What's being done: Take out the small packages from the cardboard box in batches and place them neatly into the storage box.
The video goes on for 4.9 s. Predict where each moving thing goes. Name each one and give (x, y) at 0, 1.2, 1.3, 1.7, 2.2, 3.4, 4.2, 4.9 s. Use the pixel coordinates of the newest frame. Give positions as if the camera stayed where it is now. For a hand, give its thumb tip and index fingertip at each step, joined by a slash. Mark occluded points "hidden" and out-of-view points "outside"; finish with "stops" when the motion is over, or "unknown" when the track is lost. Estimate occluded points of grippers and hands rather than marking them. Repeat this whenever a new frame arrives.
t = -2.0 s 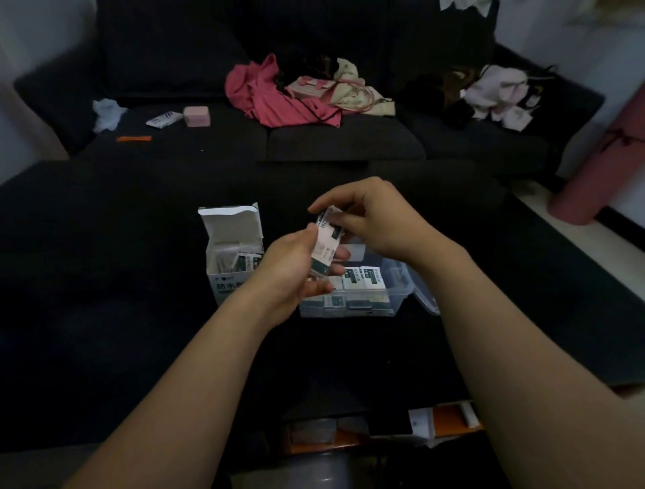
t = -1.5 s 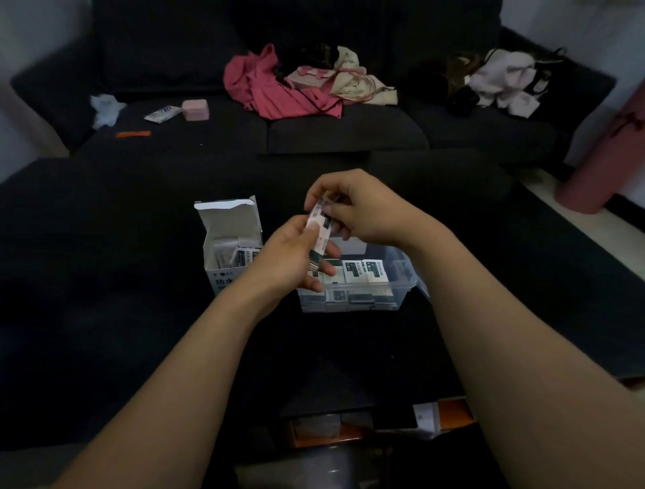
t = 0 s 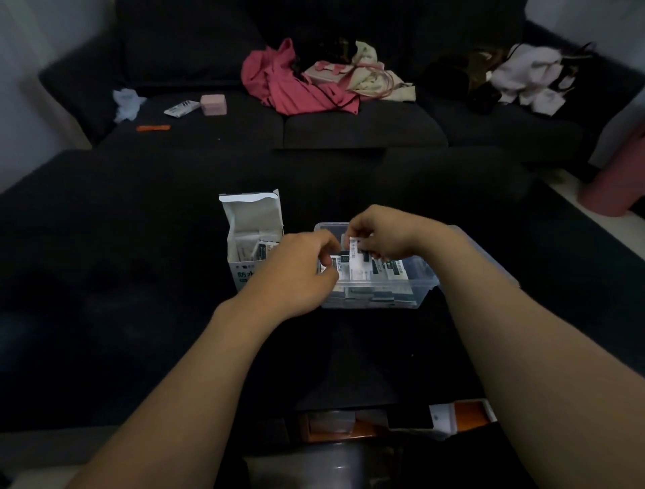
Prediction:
white and green cardboard box: (254, 248) (254, 248) (254, 248) (254, 248) (254, 248) (246, 257) (231, 244) (231, 244)
stack of white and green bandage packets: (359, 260) (349, 263) (348, 263) (349, 265) (345, 268) hidden hidden hidden
stack of white and green bandage packets: hidden hidden hidden hidden hidden hidden (269, 221) (295, 238)
left hand: (335, 264)/(343, 246) (360, 270)/(329, 294) (363, 268)/(330, 294) (364, 271)/(329, 294) (236, 210)/(208, 194) (248, 242)/(238, 238) (224, 205)/(213, 209) (298, 230)/(321, 246)
right hand: (358, 244)/(348, 250) (347, 268)/(339, 254) (349, 268)/(339, 255) (348, 270)/(338, 250) (268, 224)/(257, 216) (263, 250)/(268, 227) (279, 196)/(286, 201) (302, 206)/(302, 212)

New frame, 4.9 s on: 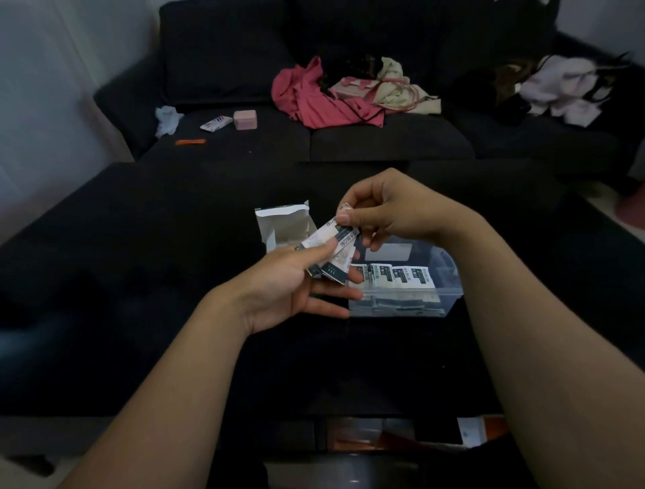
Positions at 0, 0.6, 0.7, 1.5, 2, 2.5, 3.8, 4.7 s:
white and green cardboard box: (285, 238) (285, 238) (285, 238) (285, 238) (285, 238) (285, 238) (276, 264) (280, 265)
stack of white and green bandage packets: (332, 247) (352, 251) (355, 252) (352, 245) (374, 254) (357, 270) hidden hidden
left hand: (336, 240)/(356, 255) (346, 223)/(381, 264) (350, 230)/(376, 261) (335, 218)/(359, 237) (353, 268)/(349, 257) (360, 294)/(356, 252) (277, 256)/(270, 255) (277, 254)/(272, 250)
right hand: (340, 217)/(339, 222) (355, 242)/(345, 235) (359, 246)/(342, 229) (353, 232)/(341, 231) (378, 241)/(367, 241) (356, 274)/(345, 262) (290, 250)/(282, 240) (289, 241)/(284, 233)

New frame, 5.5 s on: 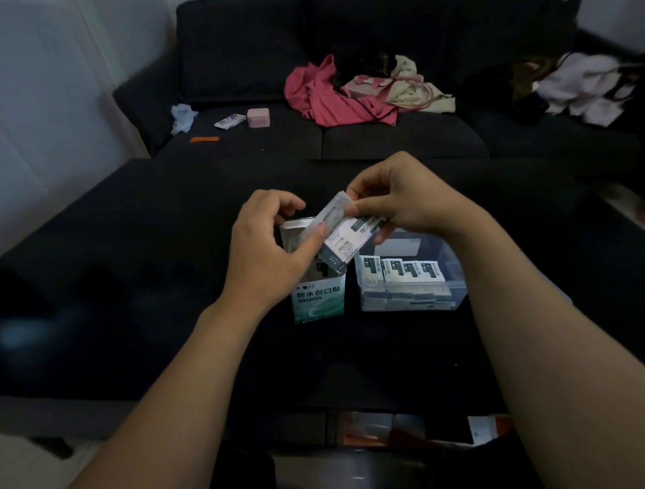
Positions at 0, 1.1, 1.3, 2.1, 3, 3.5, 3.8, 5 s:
stack of white and green bandage packets: (341, 232) (372, 245) (380, 248) (388, 243) (384, 242) (398, 234) (450, 232) (412, 271)
left hand: (321, 225)/(303, 206) (362, 236)/(368, 245) (367, 236)/(371, 243) (399, 256)/(390, 237) (396, 259)/(383, 243) (405, 248)/(393, 233) (429, 296)/(411, 250) (414, 311)/(403, 279)
right hand: (350, 211)/(349, 212) (374, 218)/(370, 214) (379, 220)/(375, 216) (374, 199)/(370, 219) (388, 233)/(380, 231) (388, 231)/(370, 217) (454, 221)/(441, 220) (419, 274)/(404, 262)

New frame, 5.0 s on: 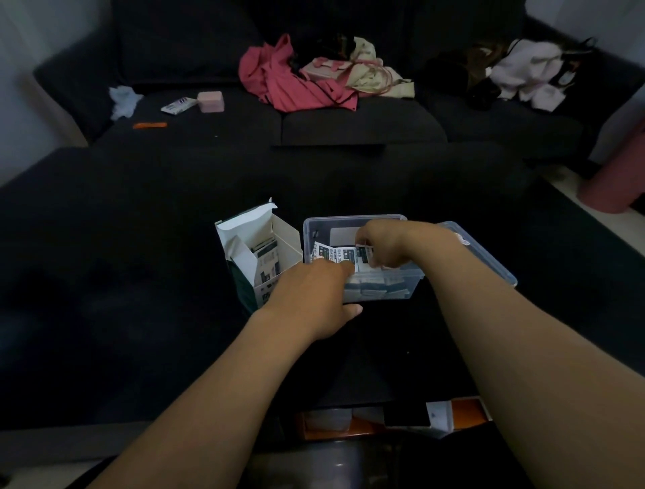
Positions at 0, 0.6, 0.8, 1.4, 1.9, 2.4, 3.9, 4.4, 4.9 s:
white and green cardboard box: (260, 261) (260, 261) (261, 261) (234, 254) (232, 245) (242, 238) stops
left hand: (365, 301)/(354, 269) (277, 205)/(269, 200) (256, 232)/(213, 195) (256, 259)/(193, 232) (236, 299)/(227, 238) (222, 241)/(206, 223) (232, 229)/(235, 244) (235, 228)/(241, 238) (232, 229)/(234, 244)
right hand: (373, 262)/(358, 251) (291, 199)/(284, 193) (266, 232)/(253, 219) (254, 246)/(245, 213) (244, 228)/(233, 199) (240, 247)/(235, 224) (244, 244)/(259, 235) (237, 255)/(258, 241) (246, 245)/(253, 243)

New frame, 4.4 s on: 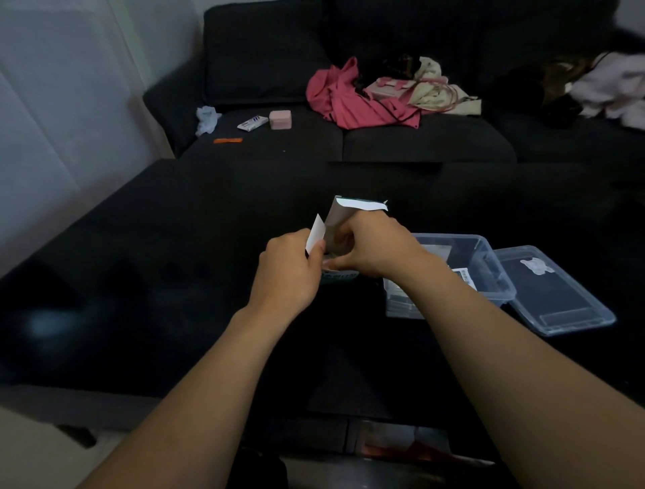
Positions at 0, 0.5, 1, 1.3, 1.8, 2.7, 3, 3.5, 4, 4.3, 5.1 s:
white and green cardboard box: (335, 246) (334, 246) (339, 244) (339, 244) (316, 250) (328, 220) stops
stack of white and green bandage packets: hidden hidden hidden hidden (344, 206) (393, 234) (391, 256) (376, 230) (356, 216) (359, 225) (387, 234)
left hand: (323, 238)/(326, 247) (320, 238)/(319, 252) (325, 238)/(323, 249) (324, 238)/(324, 250) (287, 231)/(284, 252) (352, 236)/(380, 221) (361, 245)/(392, 250) (357, 225)/(361, 196) (337, 222)/(325, 208) (346, 226)/(330, 212) (360, 225)/(385, 234)
right hand: (321, 263)/(338, 252) (329, 254)/(334, 253) (331, 258)/(339, 253) (337, 247)/(350, 249) (365, 198)/(362, 206) (418, 219)/(411, 220) (403, 231)/(393, 241) (400, 211)/(392, 218) (392, 209)/(388, 212) (388, 213)/(375, 214) (400, 200)/(390, 211)

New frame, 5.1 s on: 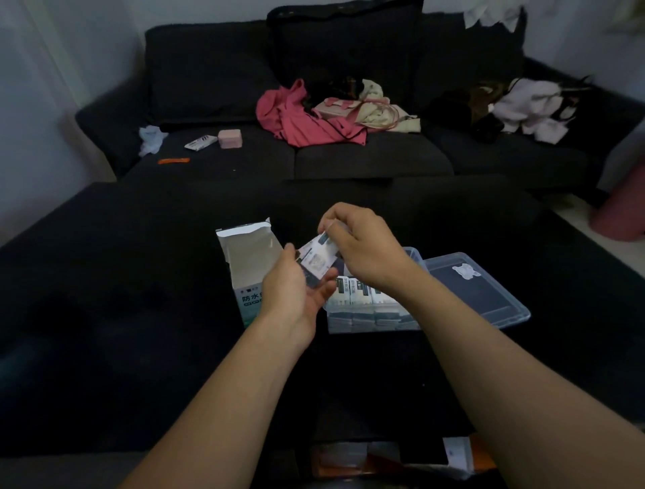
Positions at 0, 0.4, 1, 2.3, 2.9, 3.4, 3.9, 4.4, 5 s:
white and green cardboard box: (250, 274) (250, 274) (250, 274) (250, 274) (250, 274) (258, 267) (256, 269) (261, 267) (259, 263)
stack of white and green bandage packets: (319, 254) (331, 260) (405, 251) (394, 287) hidden hidden hidden hidden hidden
left hand: (294, 246)/(319, 254) (317, 257)/(330, 251) (352, 245)/(346, 248) (397, 334)/(386, 301) (233, 274)/(161, 218) (238, 287)/(249, 247) (251, 297)/(255, 252) (261, 305)/(252, 250) (299, 274)/(269, 213)
right hand: (329, 221)/(320, 232) (330, 229)/(326, 237) (414, 231)/(400, 235) (404, 281)/(390, 266) (305, 252)/(263, 244) (277, 286)/(245, 270) (279, 289)/(265, 284) (284, 261)/(275, 256) (326, 271)/(316, 258)

